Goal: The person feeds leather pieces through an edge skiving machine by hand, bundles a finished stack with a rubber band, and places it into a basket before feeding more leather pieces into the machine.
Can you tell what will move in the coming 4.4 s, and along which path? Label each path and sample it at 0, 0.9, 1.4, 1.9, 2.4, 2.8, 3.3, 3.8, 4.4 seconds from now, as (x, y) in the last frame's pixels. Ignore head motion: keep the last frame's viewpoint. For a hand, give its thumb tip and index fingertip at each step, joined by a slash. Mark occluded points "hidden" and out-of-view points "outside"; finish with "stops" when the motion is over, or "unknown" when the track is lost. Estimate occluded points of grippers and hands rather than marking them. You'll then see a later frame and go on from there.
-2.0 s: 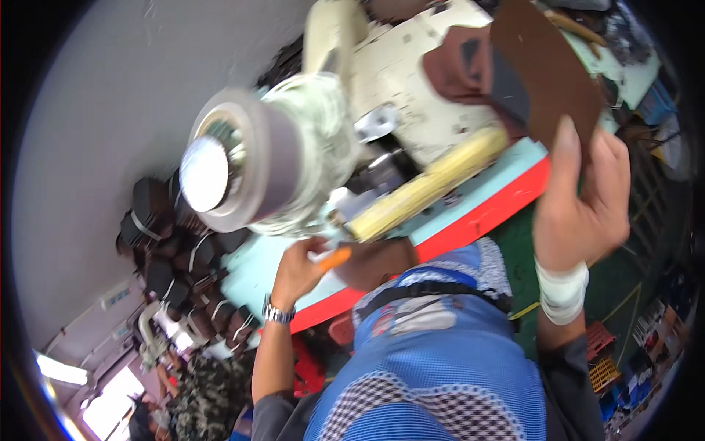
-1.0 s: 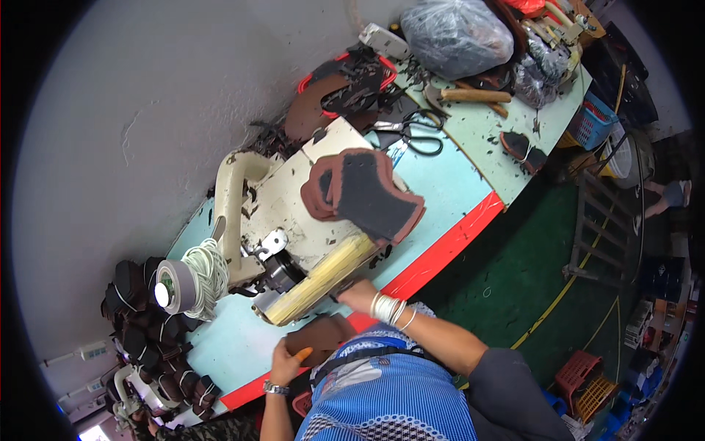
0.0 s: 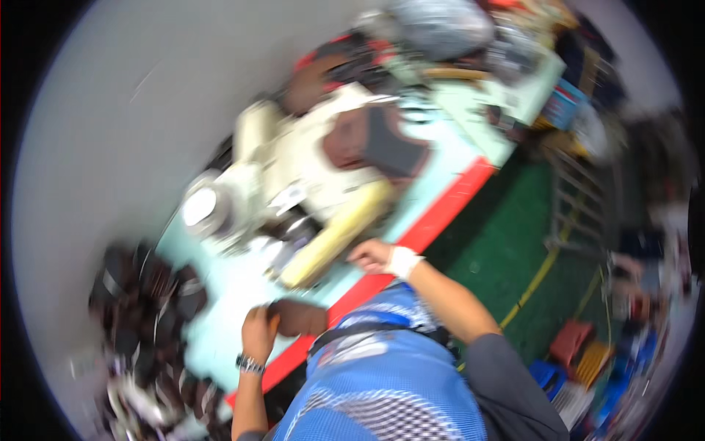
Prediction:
brown leather piece: (297, 319) (326, 245) (300, 293) (321, 211) (384, 140) (384, 140) (384, 140) (384, 140) hidden
brown leather piece: hidden (297, 311) (297, 311) (297, 311) (294, 316) (295, 286) (327, 277) (311, 288) (369, 132)
left hand: (279, 321)/(269, 308) (298, 276)/(300, 284) (276, 269)/(285, 276) (269, 277)/(259, 270) (279, 326)/(277, 324) (259, 272)/(265, 283) (304, 281)/(311, 293) (284, 271)/(295, 275) (283, 309)/(266, 299)
right hand: (348, 256)/(363, 259) (322, 232)/(326, 230) (311, 262)/(311, 275) (326, 237)/(331, 239) (332, 288)/(329, 269) (314, 270)/(323, 280) (328, 255)/(334, 261) (321, 260)/(318, 270) (392, 173)/(392, 152)

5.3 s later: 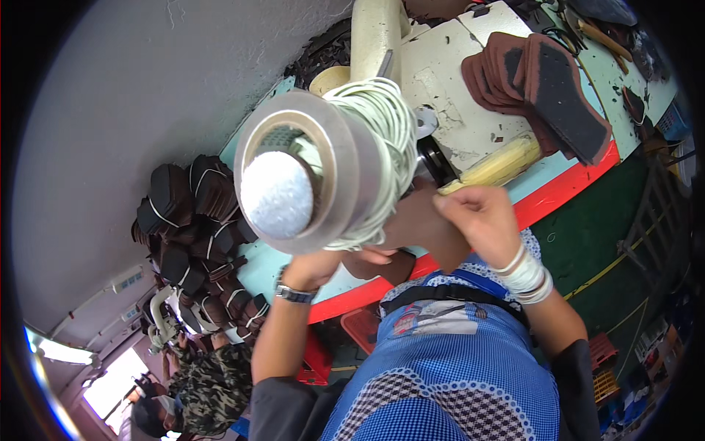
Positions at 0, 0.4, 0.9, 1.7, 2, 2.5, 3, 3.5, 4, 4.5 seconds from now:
brown leather piece: (421, 224) (441, 246) (423, 239) (574, 102) (574, 102) (574, 102) (574, 102) (574, 102) hidden hidden
brown leather piece: (383, 266) hidden hidden (378, 259) (404, 273) (428, 211) (403, 251) (436, 184) (572, 102) (572, 102)
brown leather piece: hidden hidden hidden hidden hidden (383, 262) (383, 262) (383, 262) (382, 260) (417, 267)
left hand: (369, 211)/(376, 230) (415, 245)/(424, 246) (385, 211)/(397, 221) (358, 262)/(340, 247) (384, 278)/(382, 268) (391, 207)/(391, 213) (373, 215)/(386, 223) (362, 196)/(359, 191) (368, 258)/(347, 239) (382, 261)/(381, 264)
right hand: (441, 201)/(442, 207) (457, 228)/(460, 230) (452, 209)/(437, 225) (495, 253)/(493, 222) (432, 271)/(434, 260) (449, 195)/(461, 196) (427, 226)/(424, 236) (453, 211)/(454, 213) (498, 239)/(504, 211) (441, 257)/(443, 254)

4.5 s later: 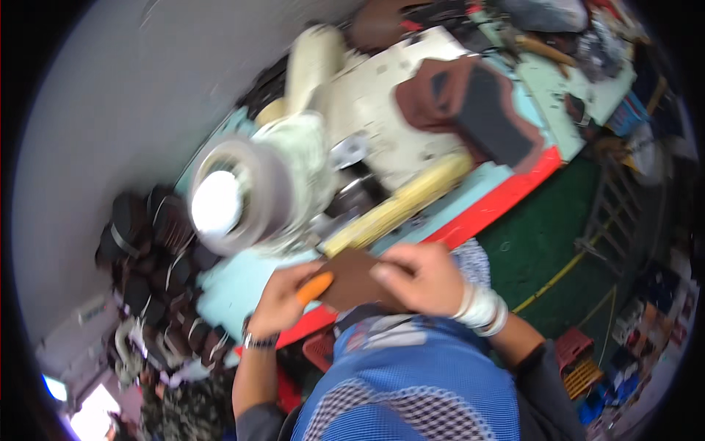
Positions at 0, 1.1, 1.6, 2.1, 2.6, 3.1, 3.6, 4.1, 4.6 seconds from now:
brown leather piece: (358, 281) (343, 268) (371, 207) (495, 112) (495, 112) (495, 112) (495, 112) (495, 112) hidden
brown leather piece: hidden hidden (330, 277) (326, 280) (352, 268) (385, 220) (353, 267) (393, 174) (488, 113)
brown leather piece: hidden hidden hidden hidden hidden (336, 276) (336, 276) (336, 276) (298, 311)
left hand: (328, 280)/(328, 284) (314, 243)/(329, 248) (308, 228)/(297, 221) (308, 287)/(283, 268) (324, 264)/(334, 271) (348, 246)/(352, 257) (325, 234)/(336, 238) (305, 254)/(299, 247) (314, 297)/(304, 286)
right hand: (381, 271)/(385, 269) (367, 239)/(369, 248) (392, 228)/(390, 233) (472, 198)/(485, 170) (382, 250)/(382, 251) (391, 211)/(399, 205) (372, 233)/(368, 247) (402, 212)/(408, 211) (403, 259)/(399, 245)

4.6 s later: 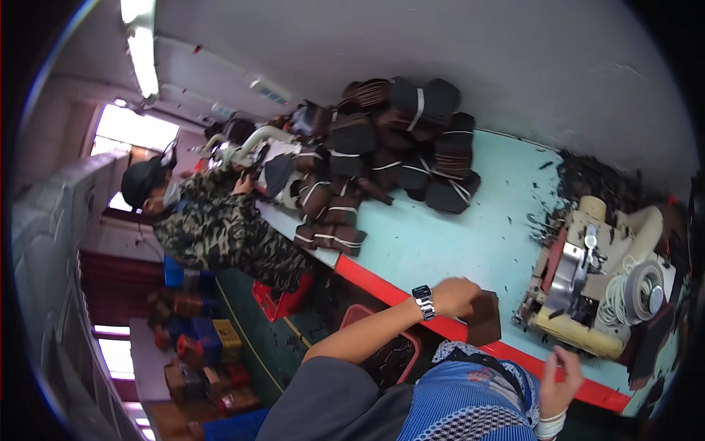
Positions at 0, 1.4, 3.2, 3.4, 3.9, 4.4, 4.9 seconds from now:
brown leather piece: (483, 316) (565, 341) (658, 345) stops
brown leather piece: hidden hidden (535, 324) (534, 327) (533, 348) (546, 341) (639, 315)
left hand: (471, 313)/(472, 298) (541, 312)/(532, 322) (536, 308)/(533, 314) (544, 284)/(544, 282) (544, 312)/(539, 322) (560, 303)/(550, 310) (512, 307)/(508, 294)
right hand: (552, 361)/(559, 352) (563, 344)/(556, 341) (556, 342)/(550, 341) (557, 331)/(547, 339) (558, 342)/(549, 347) (570, 335)/(554, 336) (625, 355)/(632, 351)

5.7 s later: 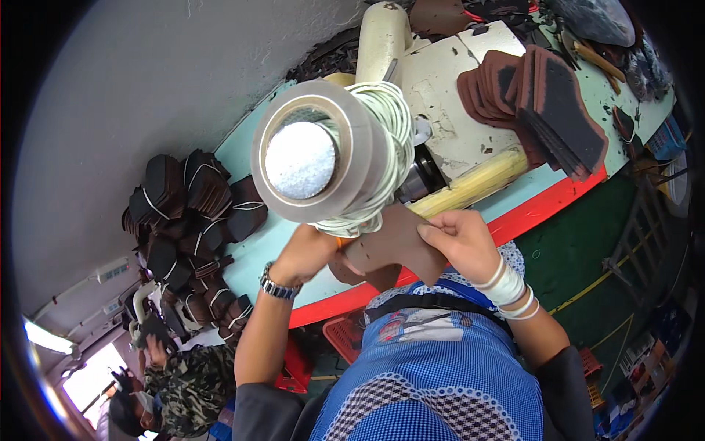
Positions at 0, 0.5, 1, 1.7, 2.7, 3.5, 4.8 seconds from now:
brown leather piece: (394, 245) (434, 245) (409, 243) (574, 89) (571, 105) (571, 105) hidden
brown leather piece: (369, 276) (369, 276) (369, 276) (369, 276) (417, 220) (415, 236) (570, 112)
brown leather piece: hidden hidden hidden hidden (368, 270) hidden (395, 251)
left hand: (357, 221)/(360, 234) (408, 252)/(410, 263) (379, 212)/(386, 223) (356, 271)/(326, 246) (375, 214)/(376, 221) (382, 205)/(390, 214) (361, 240)/(365, 243)
right hand: (425, 230)/(425, 239) (441, 223)/(443, 228) (427, 218)/(418, 232) (568, 152)/(576, 117) (438, 199)/(438, 207) (450, 211)/(435, 228) (428, 245)/(424, 250)

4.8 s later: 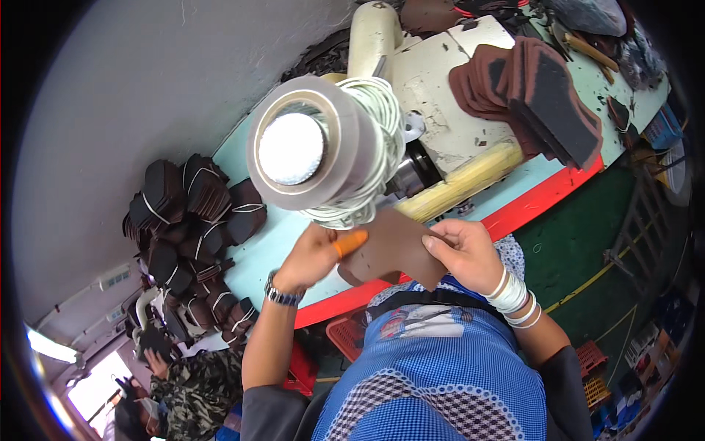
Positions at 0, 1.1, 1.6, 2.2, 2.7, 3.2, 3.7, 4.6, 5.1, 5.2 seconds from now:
stack of brown and black leather pieces: (524, 99) (524, 99) (524, 99) (524, 99) (524, 99) (524, 99) (524, 99) (524, 99) (531, 77) (528, 68)
brown leather piece: (394, 247) (417, 234) (552, 108) (553, 99) (553, 99) (553, 99) (553, 99) hidden hidden hidden
brown leather piece: (369, 279) (369, 279) (369, 279) (365, 295) (404, 229) (409, 255) (416, 241) (562, 96) hidden hidden
left hand: (359, 237)/(364, 240) (388, 199)/(394, 212) (364, 253)/(355, 234) (366, 289)/(359, 281) (367, 210)/(370, 226) (375, 224)/(385, 229) (380, 199)/(392, 206) (432, 286)/(433, 282) (505, 56)/(518, 63) (509, 54)/(505, 59)
right hand: (427, 240)/(423, 245) (438, 208)/(426, 225) (557, 147)/(570, 129) (412, 276)/(417, 261) (424, 222)/(425, 231) (423, 230)/(421, 237) (435, 207)/(422, 224) (522, 160)/(558, 119) (533, 108)/(549, 50) (543, 99)/(546, 50)

